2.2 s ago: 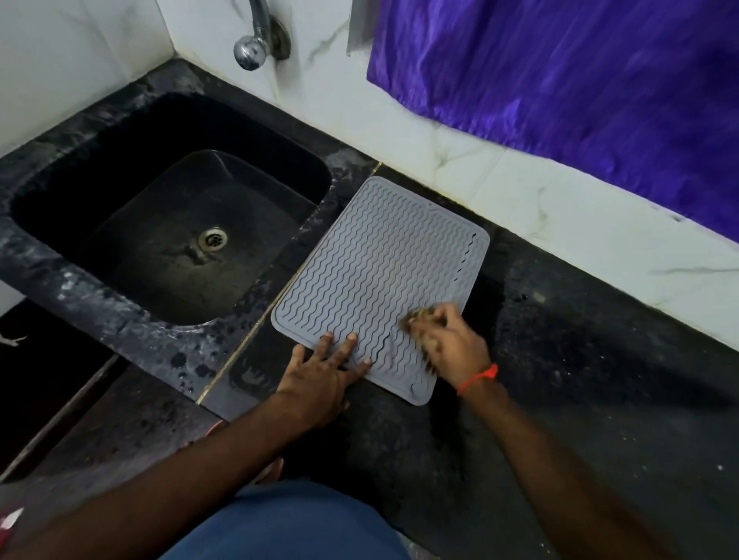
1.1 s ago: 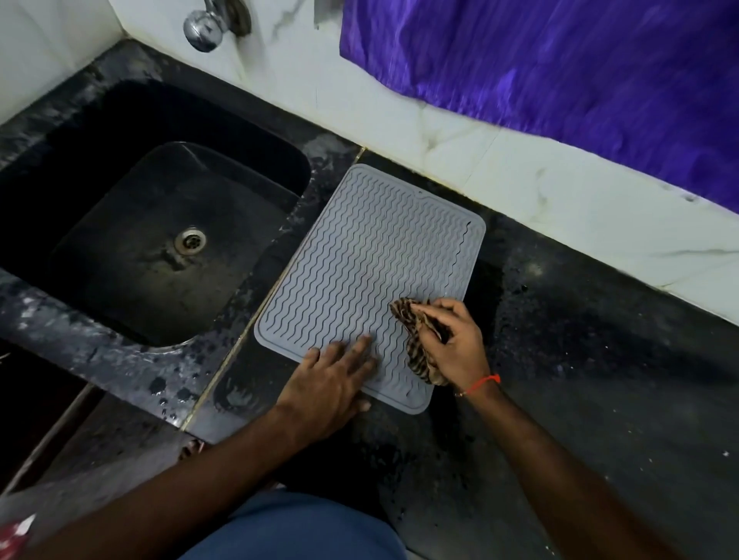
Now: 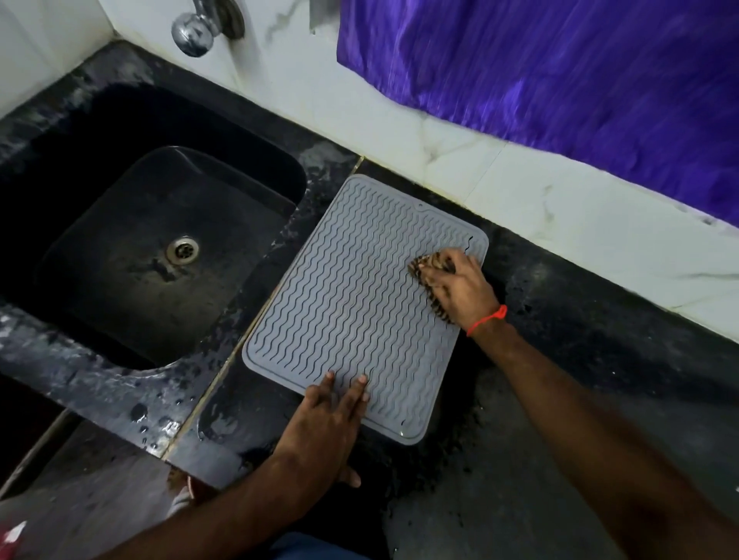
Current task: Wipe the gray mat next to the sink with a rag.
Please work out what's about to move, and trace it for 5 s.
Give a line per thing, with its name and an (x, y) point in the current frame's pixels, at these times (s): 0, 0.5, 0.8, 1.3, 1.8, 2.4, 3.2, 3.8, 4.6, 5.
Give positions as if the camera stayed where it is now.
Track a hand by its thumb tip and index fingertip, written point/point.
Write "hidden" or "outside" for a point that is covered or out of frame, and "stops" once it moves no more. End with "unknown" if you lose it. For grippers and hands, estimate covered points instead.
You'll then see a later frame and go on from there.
brown checkered rag: (431, 278) (452, 227) (417, 273) (381, 405) (406, 390) (395, 378) (445, 280) (481, 239) (479, 253) (472, 254)
left hand: (359, 473)/(369, 386) (358, 466)/(370, 386) (357, 456)/(370, 383) (351, 462)/(365, 385) (361, 450)/(376, 378) (369, 452)/(391, 390) (380, 486)/(402, 404) (381, 434)/(399, 386) (412, 467)/(384, 461) (391, 493)/(386, 465)
right hand: (433, 285)/(428, 276) (456, 218)/(454, 214) (430, 273)/(417, 254) (375, 424)/(374, 398) (411, 392)/(405, 358) (397, 398)/(392, 374) (456, 284)/(453, 267) (494, 224)/(497, 205) (491, 247)/(487, 230) (476, 247)/(477, 232)

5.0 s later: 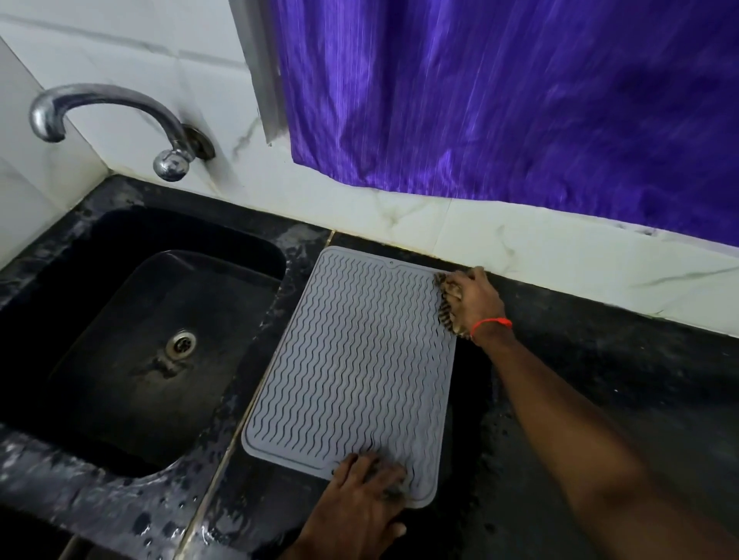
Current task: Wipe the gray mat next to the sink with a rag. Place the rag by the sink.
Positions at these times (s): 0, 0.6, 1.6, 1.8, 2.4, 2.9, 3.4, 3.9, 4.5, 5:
brown checkered rag: (448, 304) (434, 368) (371, 551) (357, 503) outside (254, 543) (247, 512) outside (249, 456) (213, 336)
left hand: outside/(399, 545) (393, 519)/(410, 484) (263, 458)/(286, 433) (261, 458)/(286, 432) (237, 443)/(260, 399) (240, 420)/(253, 396) (265, 438)/(281, 435) (314, 488)/(326, 471) (235, 402)/(250, 417) (216, 323)/(227, 327)
right hand: (450, 297)/(447, 282) (442, 362)/(436, 339) (405, 502)/(397, 479) (397, 468)/(391, 444) (337, 496)/(324, 492) (269, 472)/(263, 464) (295, 431)/(295, 422) (338, 482)/(369, 459) (283, 435)/(299, 410) (254, 316)/(259, 315)

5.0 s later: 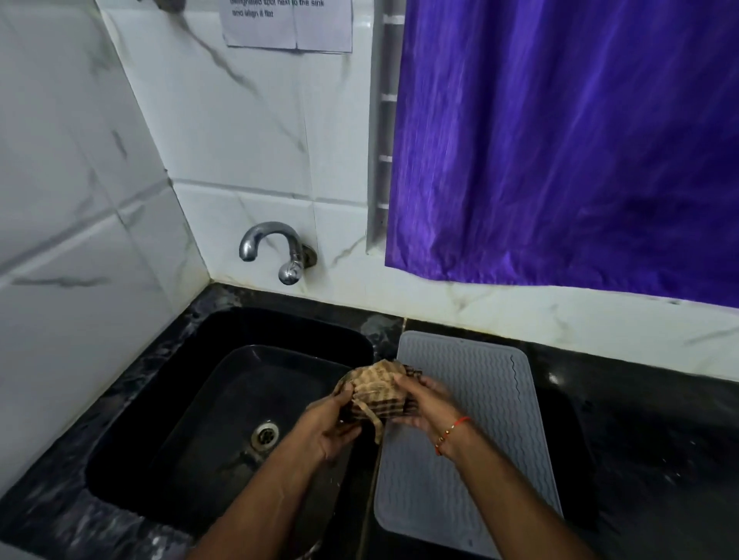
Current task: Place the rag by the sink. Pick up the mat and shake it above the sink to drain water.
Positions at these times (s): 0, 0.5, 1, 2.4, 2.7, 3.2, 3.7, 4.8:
gray ribbed drying mat: (464, 433) (464, 433) (464, 433) (457, 424) (458, 424) (457, 422) (464, 380) (495, 264)
brown checkered rag: (376, 393) (380, 300) (380, 316) stops
left hand: (354, 389)/(358, 394) (361, 297)/(358, 295) (364, 302)/(357, 309) (382, 486)/(373, 463) (385, 493)/(371, 481) (414, 501)/(391, 469) (410, 414)/(410, 395) (466, 170)/(454, 173)
right hand: (393, 379)/(390, 379) (392, 292)/(392, 293) (387, 307)/(401, 317) (551, 528)/(560, 516) (557, 543)/(573, 540) (560, 501)/(567, 486) (590, 435)/(578, 408) (633, 196)/(634, 188)

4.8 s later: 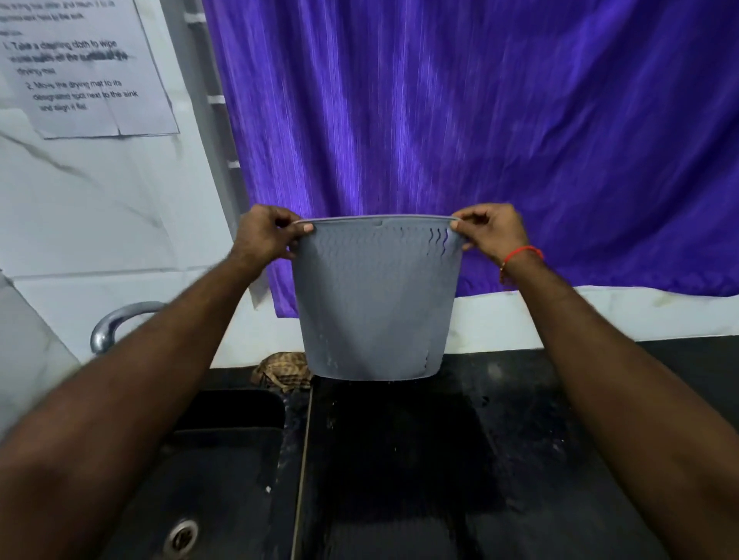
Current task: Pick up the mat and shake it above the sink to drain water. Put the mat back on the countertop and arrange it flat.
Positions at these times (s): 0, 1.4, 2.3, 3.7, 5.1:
gray ribbed drying mat: (375, 298) (374, 319) (384, 339) (382, 546) outside
left hand: (310, 226)/(302, 230) (305, 260)/(300, 259) (304, 289)/(300, 286) outside outside
right hand: (454, 224)/(454, 217) (455, 252)/(456, 247) (470, 283)/(471, 278) outside outside

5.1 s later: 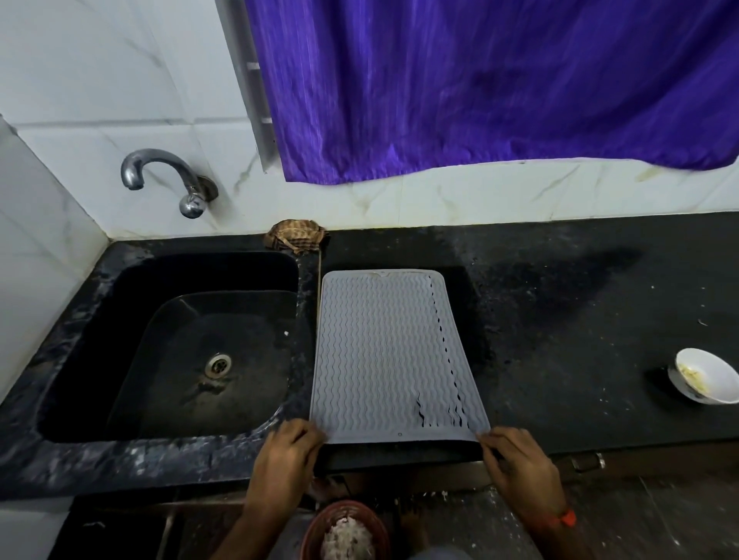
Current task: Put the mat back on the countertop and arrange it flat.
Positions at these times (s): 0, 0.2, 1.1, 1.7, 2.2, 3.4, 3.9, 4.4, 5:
left hand: (321, 449)/(322, 450) (319, 459)/(320, 455) (382, 476)/(345, 420) (405, 454)/(374, 412) (347, 428)/(333, 416) (321, 430)/(311, 439) (313, 406)/(316, 426) (328, 432)/(311, 444) (424, 458)/(427, 439)
right hand: (484, 456)/(482, 443) (481, 459)/(477, 445) (418, 461)/(434, 416) (412, 444)/(433, 403) (480, 413)/(490, 394) (481, 430)/(487, 449) (493, 418)/(498, 432) (493, 426)/(504, 433) (479, 459)/(479, 433)

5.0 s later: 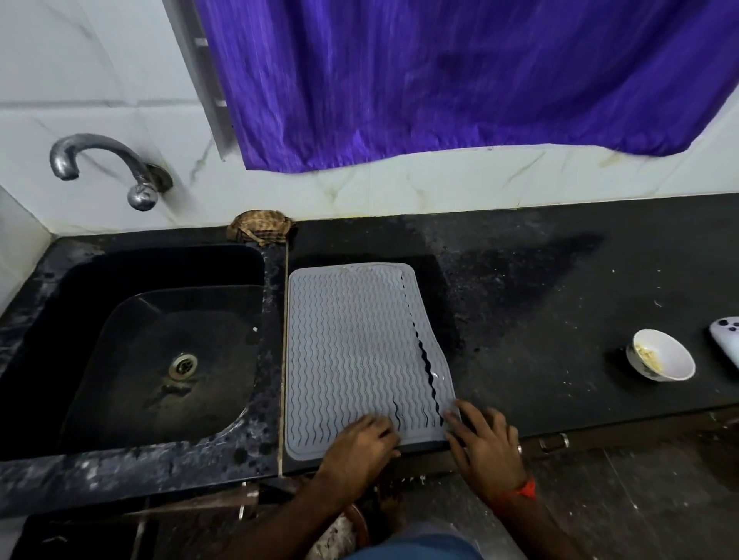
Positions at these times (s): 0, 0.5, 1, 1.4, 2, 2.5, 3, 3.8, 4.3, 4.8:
left hand: (395, 449)/(398, 429) (332, 349)/(336, 346) (292, 274)/(295, 271) (303, 267)/(298, 268) (302, 260)/(298, 265) (301, 259)/(295, 262) (335, 279)/(321, 266) (362, 344)/(333, 314) (375, 379)/(346, 346) (365, 386)/(341, 355)
right hand: (449, 446)/(449, 420) (444, 326)/(439, 323) (408, 265)/(405, 257) (396, 263)/(393, 263) (398, 254)/(393, 257) (399, 256)/(395, 256) (384, 272)/(389, 257) (387, 336)/(402, 307) (396, 363)/(415, 334) (405, 373)/(424, 346)

